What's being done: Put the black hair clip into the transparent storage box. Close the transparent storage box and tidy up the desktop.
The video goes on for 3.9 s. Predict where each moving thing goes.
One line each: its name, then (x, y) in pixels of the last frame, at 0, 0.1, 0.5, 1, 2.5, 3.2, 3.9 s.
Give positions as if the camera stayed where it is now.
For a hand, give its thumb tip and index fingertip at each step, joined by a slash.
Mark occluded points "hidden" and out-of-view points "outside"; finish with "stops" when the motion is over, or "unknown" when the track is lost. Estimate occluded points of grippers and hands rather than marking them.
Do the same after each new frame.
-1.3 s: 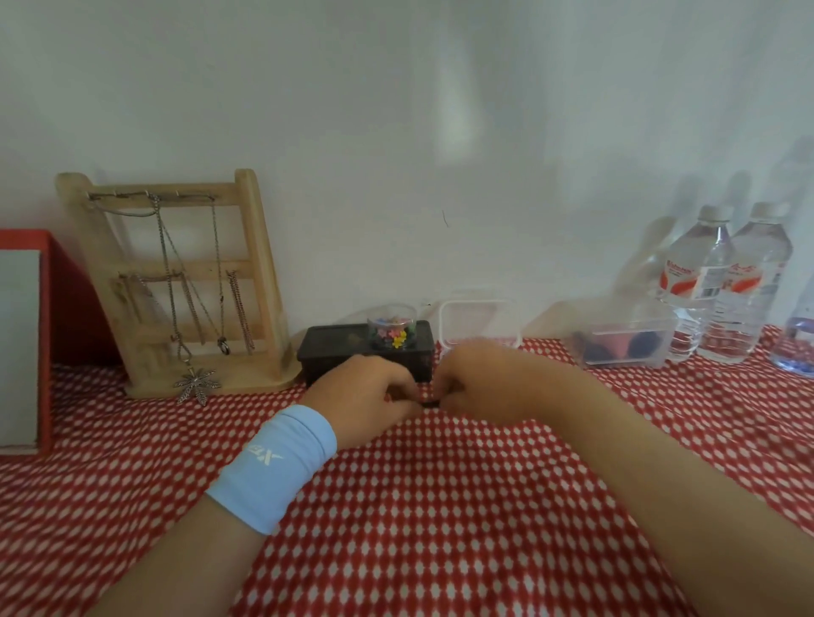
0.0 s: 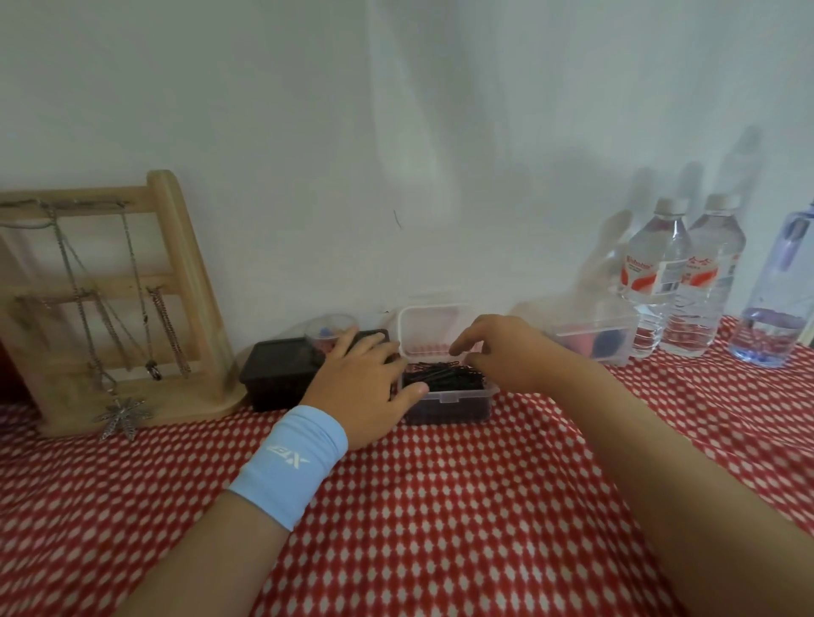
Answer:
transparent hair clip storage box with hinged lid: (445, 387) (445, 387) (445, 387) (455, 394) (432, 358) stops
small round clear jar of colorful pieces: (331, 335) (331, 335) (331, 335) (331, 335) (332, 334) (416, 323) (409, 328)
left hand: (430, 379)/(414, 353) (428, 381)/(414, 352) (405, 324)/(401, 276) (441, 398)/(447, 353) (356, 347)/(340, 310) (430, 348)/(404, 286) (384, 362)/(368, 324)
right hand: (468, 353)/(448, 350) (475, 337)/(458, 328) (491, 319)/(487, 269) (470, 374)/(445, 368) (448, 373)/(438, 338) (415, 325)/(423, 306) (405, 337)/(428, 276)

